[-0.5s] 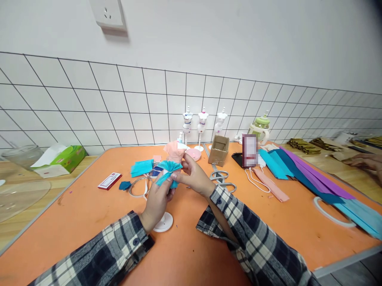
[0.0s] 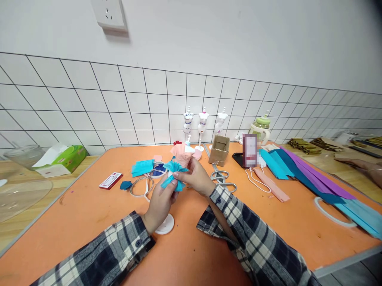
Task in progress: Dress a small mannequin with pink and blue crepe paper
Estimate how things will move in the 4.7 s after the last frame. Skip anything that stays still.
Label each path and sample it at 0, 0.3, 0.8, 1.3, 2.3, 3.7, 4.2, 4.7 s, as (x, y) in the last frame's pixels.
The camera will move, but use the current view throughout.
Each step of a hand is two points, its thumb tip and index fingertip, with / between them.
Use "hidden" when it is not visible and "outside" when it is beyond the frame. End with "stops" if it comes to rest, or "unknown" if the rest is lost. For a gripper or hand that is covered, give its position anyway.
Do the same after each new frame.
small mannequin in pink and blue paper dress: (175, 170) (175, 172) (163, 160) (180, 154) (176, 163) (179, 153) (183, 148) (184, 147)
left hand: (176, 180)/(175, 186) (176, 180)/(176, 187) (175, 178)/(169, 174) (170, 169)/(168, 165) (174, 172)/(168, 166) (185, 185)/(186, 178) (187, 191)/(185, 178) (156, 182)/(162, 179)
right hand: (173, 176)/(176, 159) (183, 178)/(171, 166) (181, 196)/(172, 178) (176, 186)/(174, 187) (177, 187)/(175, 187) (183, 173)/(183, 174) (185, 166)/(186, 167) (188, 184)/(181, 180)

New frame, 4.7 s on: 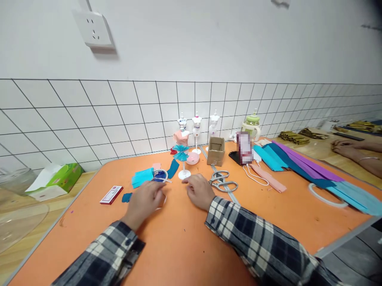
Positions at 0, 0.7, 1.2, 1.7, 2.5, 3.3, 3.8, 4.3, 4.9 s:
light blue crepe paper sheet: (143, 177) (134, 171) (130, 171) (132, 176) (132, 176) (132, 176) (132, 176) (133, 175) (146, 177)
dark teal crepe paper piece: (173, 168) (173, 168) (173, 168) (173, 168) (170, 174) (181, 196) (168, 169) (166, 174) (166, 174)
left hand: (159, 190)/(165, 186) (133, 176)/(130, 181) (126, 175)/(128, 186) (161, 179)/(165, 173) (168, 178)/(167, 179) (176, 193)/(175, 193) (160, 175)/(161, 173) (128, 178)/(129, 173) (146, 177)/(147, 177)
right hand: (190, 188)/(183, 184) (188, 218)/(181, 217) (188, 220)/(181, 216) (185, 221)/(177, 216) (185, 210)/(180, 197) (188, 198)/(190, 200) (188, 211)/(183, 211) (189, 213)/(184, 213) (188, 204)/(184, 195)

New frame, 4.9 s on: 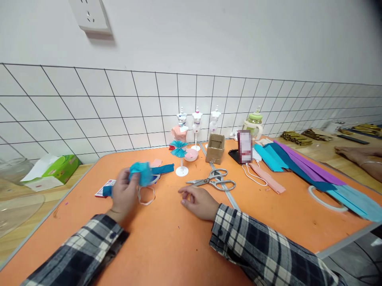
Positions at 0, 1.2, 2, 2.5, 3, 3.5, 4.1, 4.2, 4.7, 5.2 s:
light blue crepe paper sheet: (141, 172) (176, 202) (168, 190) (154, 180) (160, 193) (160, 192) (160, 192) (159, 192) (159, 194) (161, 195)
silver scissors: (211, 180) (206, 182) (207, 187) (188, 203) (186, 202) (188, 200) (187, 199) stops
left hand: (141, 173)/(142, 172) (169, 207)/(176, 208) (167, 186)/(161, 188) (151, 175)/(152, 166) (162, 183)/(165, 174) (161, 183)/(163, 170) (161, 184)/(162, 170) (161, 183)/(163, 170) (161, 184)/(163, 169) (163, 186)/(166, 171)
right hand: (183, 202)/(180, 193) (211, 181)/(203, 174) (208, 188)/(206, 183) (191, 194)/(182, 209) (188, 194)/(179, 206) (187, 195)/(181, 204) (182, 202)/(182, 205) stops

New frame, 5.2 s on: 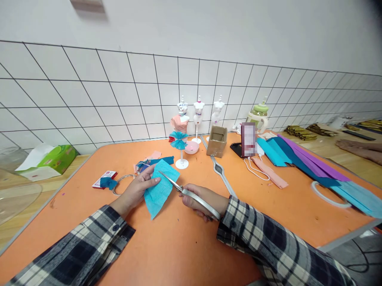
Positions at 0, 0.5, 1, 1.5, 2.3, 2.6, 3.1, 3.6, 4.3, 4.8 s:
light blue crepe paper sheet: (160, 188) (159, 189) (162, 189) (157, 191) (162, 191) (163, 193) (159, 197) (157, 205) (158, 206) (165, 198)
silver scissors: (185, 191) (184, 193) (185, 193) (184, 192) (184, 193) (183, 193) (182, 196) (181, 196) (182, 198) (204, 176)
left hand: (161, 179)/(164, 164) (160, 177)/(163, 163) (162, 179)/(164, 165) (161, 178)/(163, 165) (163, 180)/(165, 165) (163, 180)/(166, 165) (161, 182)/(164, 175) (163, 188)/(165, 187) (165, 192)/(168, 189) (169, 180)/(169, 176)
right hand: (181, 198)/(182, 199) (180, 197)/(183, 199) (181, 198)/(184, 200) (180, 197)/(182, 197) (180, 202)/(182, 200) (180, 200)/(181, 199) (181, 204)/(180, 201) (183, 200)/(180, 205) (189, 195)/(176, 205) (208, 184)/(201, 171)

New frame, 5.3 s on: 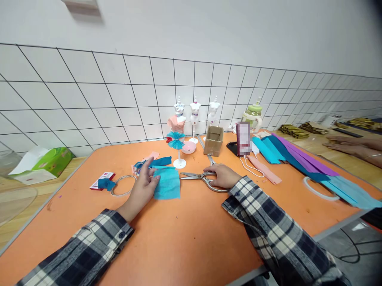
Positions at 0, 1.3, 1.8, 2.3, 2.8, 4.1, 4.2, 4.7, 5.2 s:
light blue crepe paper sheet: (168, 184) (178, 179) stops
thin white tape roll: (123, 185) hidden (150, 167) (168, 180) (173, 180) (170, 185) (171, 184) (168, 182) (167, 182)
right hand: (210, 182)/(204, 171) (185, 201)/(182, 195) (186, 183)/(183, 169) (179, 195)/(175, 196) (179, 195)/(173, 188) (182, 191)/(182, 194) (185, 187)/(184, 190) (188, 182)/(192, 192) (195, 173)/(192, 174)

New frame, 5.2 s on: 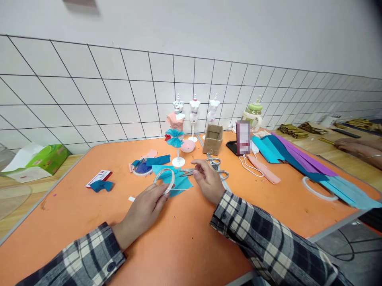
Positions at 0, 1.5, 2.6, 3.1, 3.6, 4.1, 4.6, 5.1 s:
thin white tape roll: (164, 181) (166, 181) (168, 184) (168, 179) (168, 184) (164, 183) (167, 190) (164, 192)
left hand: (168, 193)/(168, 198) (169, 196)/(175, 190) (170, 197)/(175, 195) (165, 197)/(175, 191) (169, 197)/(172, 195) (168, 195)/(172, 193) (172, 200)/(167, 204) (169, 195)/(169, 200)
right hand: (194, 172)/(190, 173) (179, 187)/(180, 189) (179, 192)/(176, 191) (180, 190)/(180, 191) (178, 189)/(184, 194) (192, 178)/(184, 172) (180, 191)/(179, 183) (186, 193)/(178, 181)

